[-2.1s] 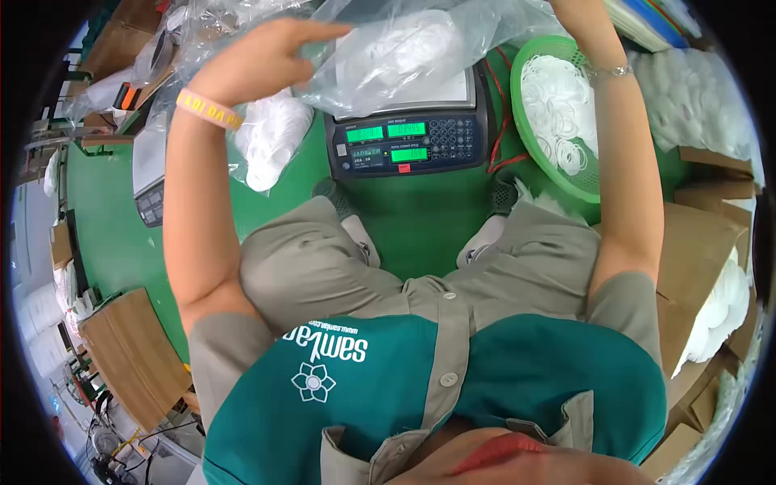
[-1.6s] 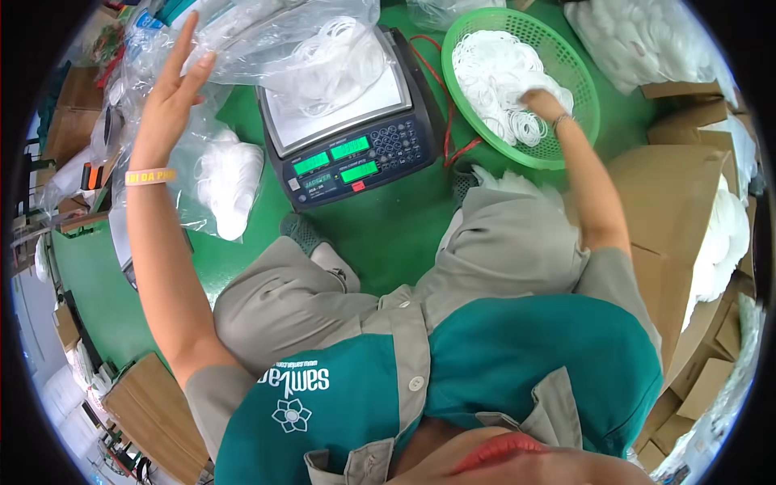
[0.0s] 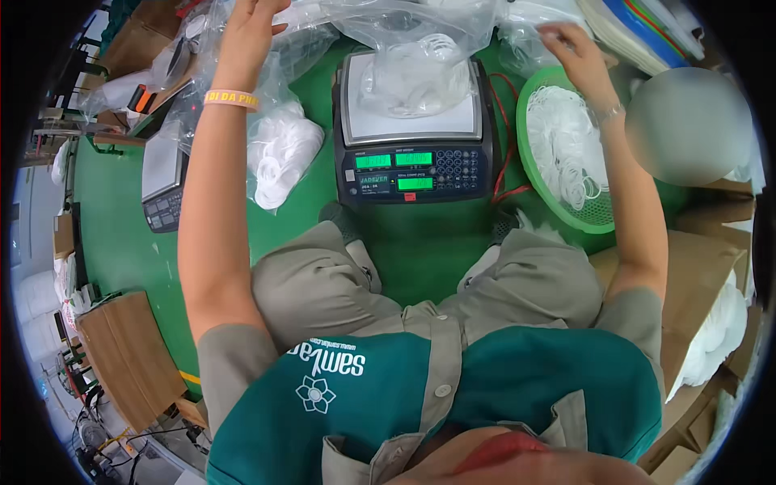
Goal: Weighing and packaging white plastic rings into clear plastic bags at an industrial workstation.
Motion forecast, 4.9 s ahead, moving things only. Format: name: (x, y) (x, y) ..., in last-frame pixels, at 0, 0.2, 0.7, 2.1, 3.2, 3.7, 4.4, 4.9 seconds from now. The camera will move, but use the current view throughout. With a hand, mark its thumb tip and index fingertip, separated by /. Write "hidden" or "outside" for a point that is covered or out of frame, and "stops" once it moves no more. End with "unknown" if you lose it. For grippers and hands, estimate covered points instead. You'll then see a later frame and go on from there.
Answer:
clear plastic bag with white rings: (406, 55) (409, 63) (417, 78) (407, 52) (240, 114) (234, 136) stops
clear plastic bag: hidden hidden hidden hidden hidden (547, 308) (665, 238) (290, 146)
left hand: outside outside outside outside (86, 108)/(96, 87) (159, 153)/(151, 148) (565, 174)/(567, 100) (122, 127)/(137, 96)
right hand: (536, 33)/(533, 25) (553, 164)/(565, 148) (559, 183)/(564, 171) (588, 77)/(592, 84) (608, 234)/(605, 229) (570, 305)/(570, 301) (746, 294)/(751, 260) (513, 158)/(503, 158)

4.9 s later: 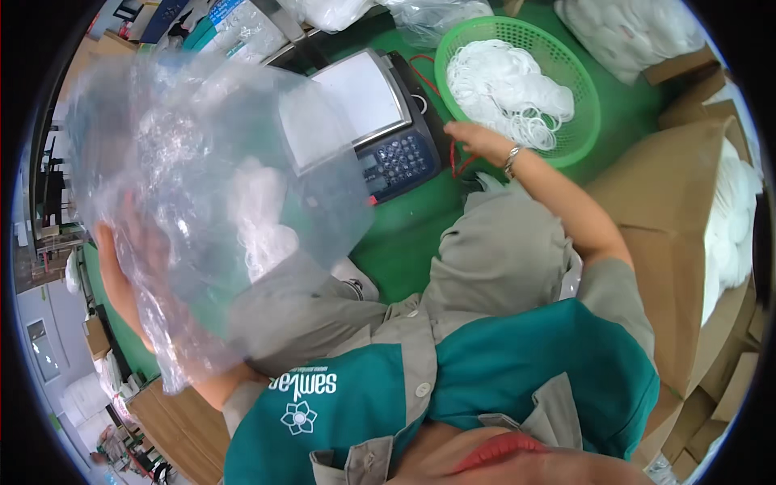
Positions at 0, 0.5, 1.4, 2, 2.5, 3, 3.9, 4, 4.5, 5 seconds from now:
clear plastic bag: (218, 200) (190, 174) (349, 153) (352, 124) (391, 91) (397, 154) (424, 149) (411, 150) (421, 133) (425, 144)
bunch of white plastic rings: hidden hidden (503, 101) (513, 96) (586, 68) (447, 21) (449, 177) (437, 176) (440, 164) (430, 190)
bunch of white plastic rings: hidden hidden hidden hidden hidden hidden (529, 127) (529, 127) (521, 106) (574, 77)
left hand: (101, 229)/(106, 206) (116, 254)/(127, 222) (218, 201)/(215, 162) (226, 150)/(248, 104) (294, 118)/(317, 39) (389, 108)/(398, 36) (326, 172)/(368, 130) (313, 176)/(351, 133) (335, 150)/(354, 122) (361, 152)/(377, 91)
right hand: (449, 126)/(444, 131) (437, 122)/(436, 106) (507, 81)/(540, 97) (518, 103)/(531, 82) (594, 73)/(608, 67) (456, 38)/outside (525, 125)/(538, 120) (502, 125)/(526, 118) (519, 122)/(521, 107) (578, 93)/(583, 68)

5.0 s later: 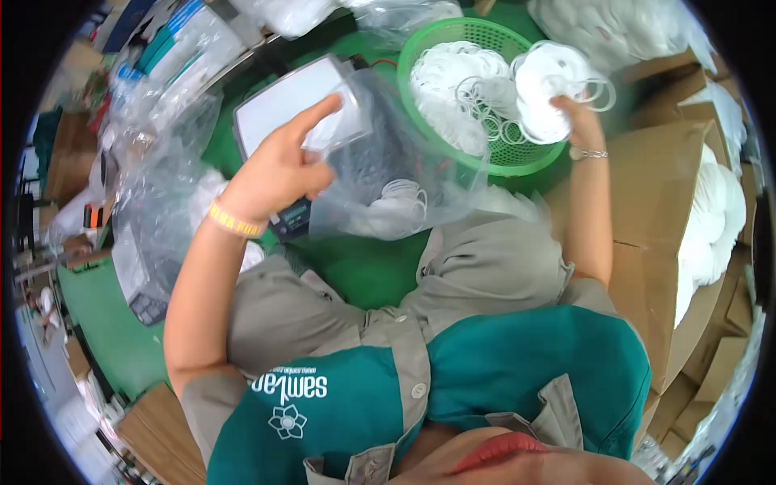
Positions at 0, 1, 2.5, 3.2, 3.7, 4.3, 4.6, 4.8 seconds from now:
clear plastic bag: (388, 164) (249, 107) (255, 145) (285, 115) (247, 105) (233, 153) (220, 210) (230, 204)
bunch of white plastic rings: (553, 91) (174, 137) hidden hidden hidden hidden hidden hidden
left hand: (320, 176)/(338, 106) (168, 94)/(154, 57) (107, 124)/(81, 109) (231, 104)/(213, 38) (158, 89)/(145, 42) (185, 91)/(137, 43) (119, 132)/(109, 98) (101, 155)/(95, 110)
right hand: (552, 99)/(559, 73) (260, 36)/(241, 41) (530, 60)/(522, 55) (307, 129)/(309, 120) (274, 52)/(285, 31) (169, 65)/(150, 46) (150, 168)/(100, 129) (176, 147)/(156, 105)

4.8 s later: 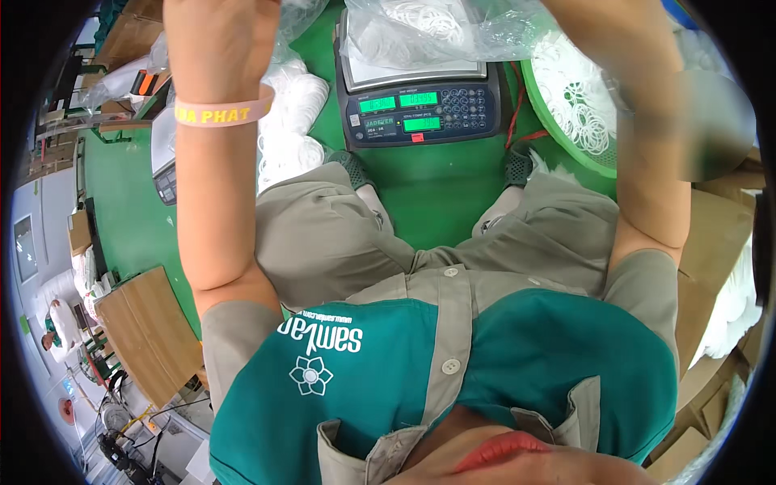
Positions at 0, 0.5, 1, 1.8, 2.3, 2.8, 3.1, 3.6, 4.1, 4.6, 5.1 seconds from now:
clear plastic bag: (424, 30) (441, 14) outside (473, 42) (456, 41) (433, 2) outside outside (492, 24) (466, 64) (465, 25)
thick stack of white plastic rings: hidden (367, 39) outside (376, 36) (289, 22) (368, 61) (379, 33) outside outside (349, 61) (358, 95)
right hand: outside (433, 18)/outside outside outside outside (406, 25)/(391, 15) (350, 17)/(333, 10) outside outside outside outside

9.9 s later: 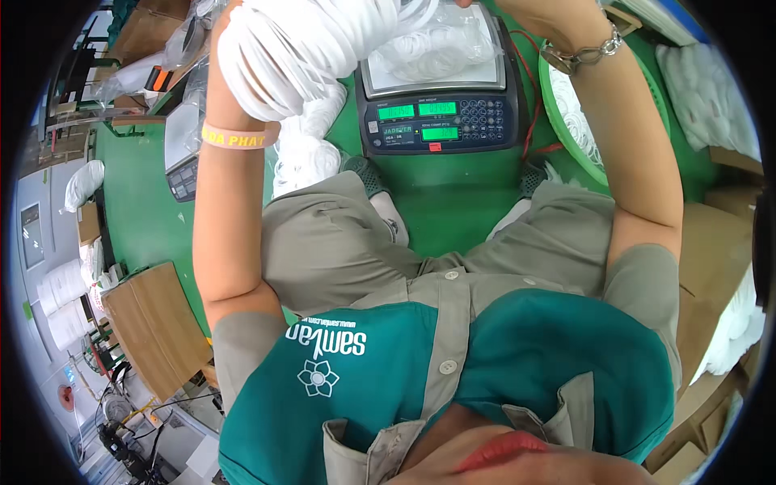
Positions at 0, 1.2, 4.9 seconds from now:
clear plastic bag: (430, 48) (389, 6) (277, 130)
thick stack of white plastic rings: (303, 48) (226, 34) hidden
left hand: (333, 22)/outside (180, 34)/outside (312, 165)/(301, 158)
right hand: outside outside (682, 148)/(688, 138)

